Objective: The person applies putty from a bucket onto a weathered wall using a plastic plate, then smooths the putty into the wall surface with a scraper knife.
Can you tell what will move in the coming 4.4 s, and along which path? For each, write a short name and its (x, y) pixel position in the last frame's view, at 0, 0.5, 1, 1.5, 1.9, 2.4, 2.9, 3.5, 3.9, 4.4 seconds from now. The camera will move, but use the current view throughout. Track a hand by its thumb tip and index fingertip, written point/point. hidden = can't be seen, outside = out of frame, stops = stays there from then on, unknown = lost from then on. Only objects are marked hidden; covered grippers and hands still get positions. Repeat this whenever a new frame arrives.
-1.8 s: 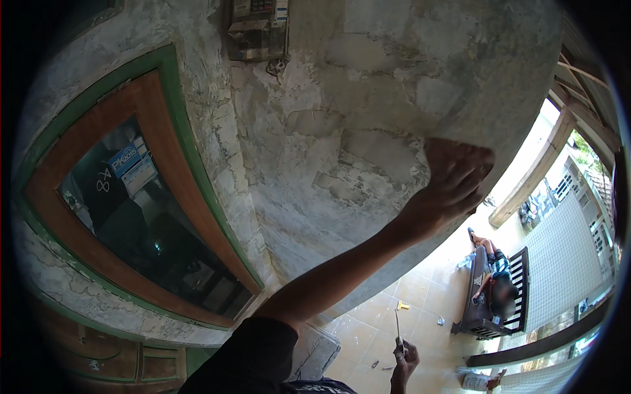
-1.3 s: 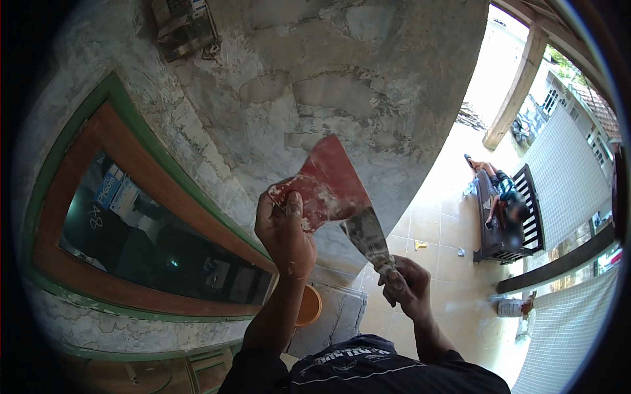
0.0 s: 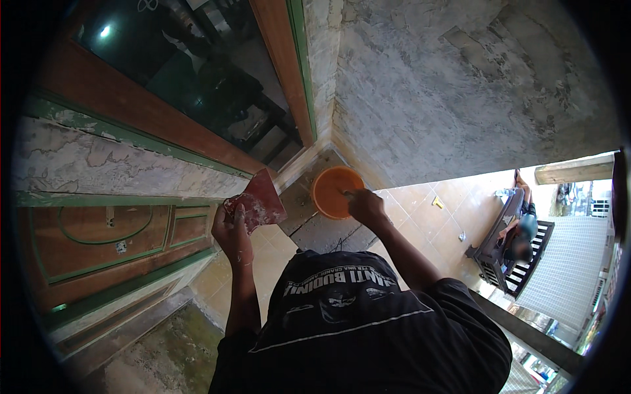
red plastic putty spreader: (258, 203) (310, 214) (322, 210) (320, 178) (344, 180) (342, 190) (328, 206) (344, 173) (355, 200) (350, 222)
metal putty knife: (350, 195) (370, 205) (358, 208) (383, 208) (380, 210) (399, 202) (382, 202) (387, 211) (400, 208) (391, 205)
left hand: (241, 206)/(238, 199) (294, 207)/(297, 202) (310, 195)/(313, 190) (305, 179)/(305, 170) (333, 191)/(334, 180) (324, 199)/(329, 187) (309, 192)/(314, 185) (327, 190)/(330, 171) (341, 209)/(344, 192) (332, 201)/(339, 197)
right hand: (350, 202)/(349, 201) (384, 219)/(378, 213) (377, 221)/(377, 210) (401, 224)/(388, 228) (399, 223)/(385, 231) (417, 221)/(398, 228) (404, 224)/(411, 210) (410, 234)/(394, 242) (421, 234)/(404, 240) (407, 224)/(415, 214)

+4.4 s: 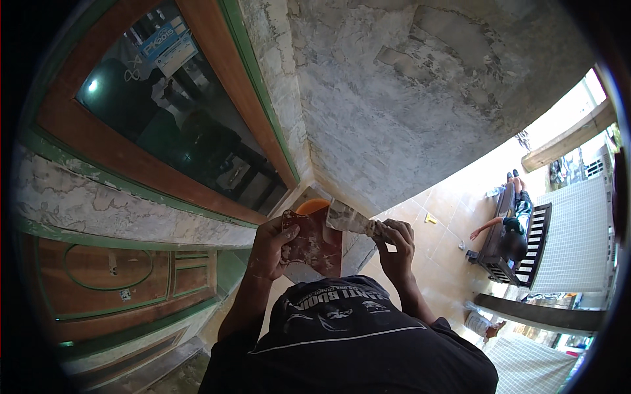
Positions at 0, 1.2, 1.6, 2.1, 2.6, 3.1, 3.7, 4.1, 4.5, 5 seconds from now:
red plastic putty spreader: (315, 241) (441, 3) outside (555, 52) (542, 30) outside (537, 120) (546, 37) (522, 158) (456, 142)
metal putty knife: (357, 223) (416, 230) (423, 227) (437, 240) (439, 247) (439, 247) (441, 247) (442, 249) (450, 244) (453, 208)
left hand: (296, 225)/(303, 221) outside (531, 12)/outside (561, 92)/(580, 85) (553, 70)/(567, 54) (510, 11)/outside (528, 153)/(545, 145) (559, 78)/(573, 69) (508, 186)/(528, 176) (432, 145)/(437, 129)
right hand: (377, 237)/(381, 226) (415, 249)/(424, 240) (421, 246)/(429, 239) (433, 253)/(439, 246) (433, 261)/(440, 253) (433, 261)/(440, 253) (435, 260)/(442, 252) (436, 262)/(444, 254) (444, 259)/(447, 252) (458, 238)/(443, 235)

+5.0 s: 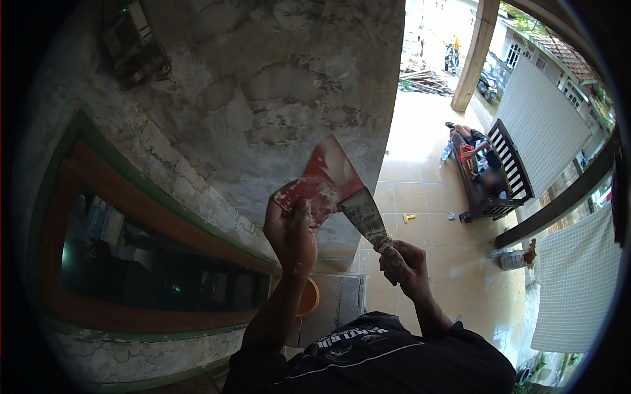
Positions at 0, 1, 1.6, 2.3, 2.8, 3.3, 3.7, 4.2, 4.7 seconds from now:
red plastic putty spreader: (323, 183) (278, 280) (231, 336) (232, 345) (232, 347) (234, 347) (233, 348) (236, 355) (238, 362)
metal putty knife: (372, 228) (311, 249) (311, 273) (312, 288) (302, 294) (302, 292) (299, 285) (291, 285) (291, 287)
left hand: (304, 202)/(301, 186) (257, 280)/(258, 266) (221, 345)/(216, 336) (222, 354)/(219, 347) (222, 356)/(220, 347) (225, 356)/(221, 347) (225, 358)/(221, 348) (228, 367)/(224, 358) (232, 374)/(228, 365)
right hand: (391, 249)/(380, 253) (337, 261)/(333, 247) (308, 298)/(305, 295) (313, 293)/(315, 291) (307, 294)/(304, 294) (303, 294)/(307, 292) (302, 292)/(306, 288) (297, 290)/(296, 287) (300, 290)/(293, 289)

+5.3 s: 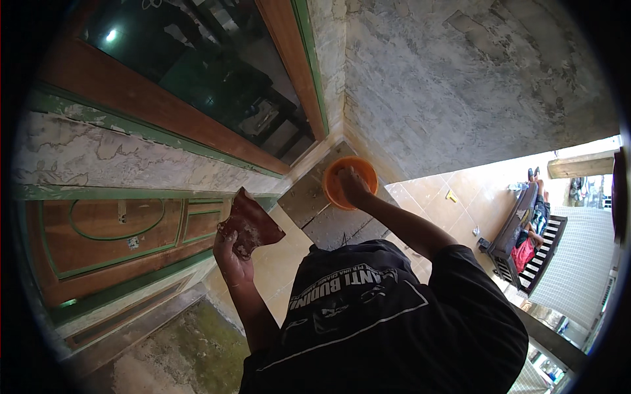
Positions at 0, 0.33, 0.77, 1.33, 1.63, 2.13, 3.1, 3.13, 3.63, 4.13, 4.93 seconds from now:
red plastic putty spreader: (250, 224) (250, 226) (251, 231) (253, 227) (254, 227) (250, 227) (314, 209) (315, 209) (338, 207) (331, 204) (329, 192)
metal putty knife: (341, 171) (352, 183) (340, 174) (361, 182) (355, 195) (359, 188) (365, 197) (363, 198) (357, 198) (365, 198) (377, 185)
left hand: (233, 233)/(233, 220) (234, 235)/(232, 223) (235, 243)/(234, 229) (236, 237)/(237, 224) (238, 236)/(238, 223) (234, 235)/(235, 222) (296, 210)/(298, 201) (300, 209)/(303, 202) (329, 196)/(332, 191) (322, 194)/(327, 191) (318, 182)/(322, 179)
right hand: (344, 182)/(342, 174) (348, 195)/(346, 192) (349, 176)/(349, 174) (361, 188)/(364, 188) (354, 195)/(361, 200) (364, 189)/(369, 190) (378, 209)/(372, 213) (375, 211)/(369, 213) (368, 209)/(371, 198) (377, 208)/(380, 193) (391, 200)/(386, 200)

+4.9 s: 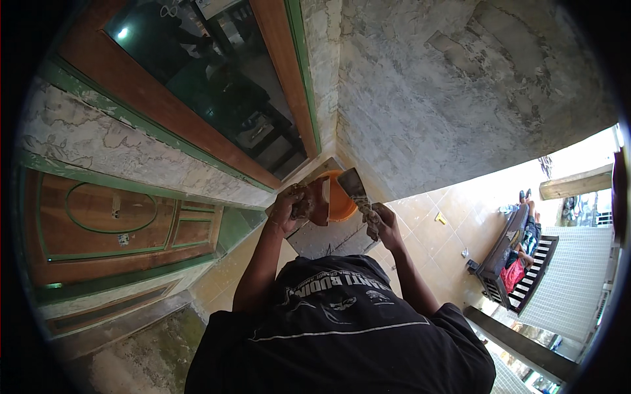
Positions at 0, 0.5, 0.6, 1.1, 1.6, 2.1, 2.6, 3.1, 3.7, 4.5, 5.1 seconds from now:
red plastic putty spreader: (314, 202) (311, 212) (310, 211) (296, 175) (321, 183) (339, 206) (325, 200) (329, 167) (348, 199) (378, 228) (387, 218)
metal putty knife: (360, 198) (345, 207) (346, 210) (363, 202) (362, 198) (382, 181) (379, 201) (375, 207) (397, 185) (413, 213) (423, 227)
left hand: (304, 192)/(308, 189) (304, 197)/(309, 192) (300, 198)/(304, 193) (286, 180)/(283, 170) (308, 189)/(307, 176) (325, 201)/(328, 190) (309, 186)/(317, 175) (316, 170)/(319, 157) (336, 189)/(342, 183) (366, 213)/(374, 205) (375, 207)/(380, 199)
right hand: (372, 212)/(368, 213) (366, 213)/(359, 221) (366, 216)/(359, 222) (378, 220)/(369, 225) (380, 216)/(371, 223) (400, 206)/(388, 206) (402, 222)/(407, 213) (396, 230)/(383, 237) (401, 213)/(389, 210) (379, 228)/(391, 209) (403, 248)/(405, 234)

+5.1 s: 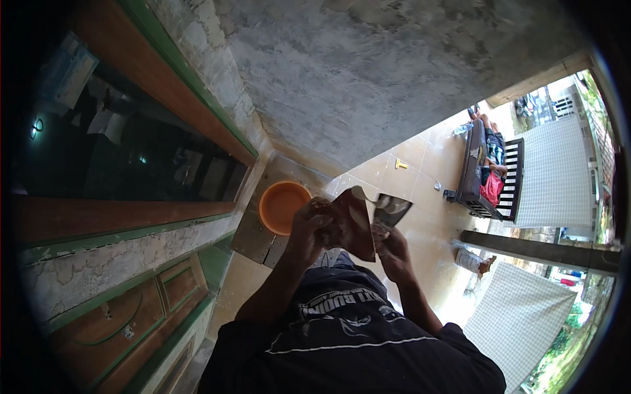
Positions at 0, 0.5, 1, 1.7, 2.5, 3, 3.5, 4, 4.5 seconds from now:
red plastic putty spreader: (347, 223) (350, 163) (353, 136) (372, 97) (372, 91) (385, 123) (413, 108) (370, 86) (430, 151)
metal putty knife: (388, 214) (428, 221) (423, 220) (433, 226) (442, 237) (441, 236) (448, 244) stops
left hand: (329, 217)/(331, 205) (340, 168)/(343, 162) (335, 141)/(338, 133) (393, 111)/(375, 93) (398, 111)/(382, 88) (394, 139)/(389, 122) (429, 128)/(427, 109) (394, 107)/(382, 89) (428, 167)/(430, 150)
right hand: (376, 244)/(372, 226) (421, 241)/(418, 226) (412, 238)/(408, 223) (423, 245)/(420, 229) (432, 254)/(430, 239) (432, 252)/(429, 237) (439, 260)/(437, 246) stops

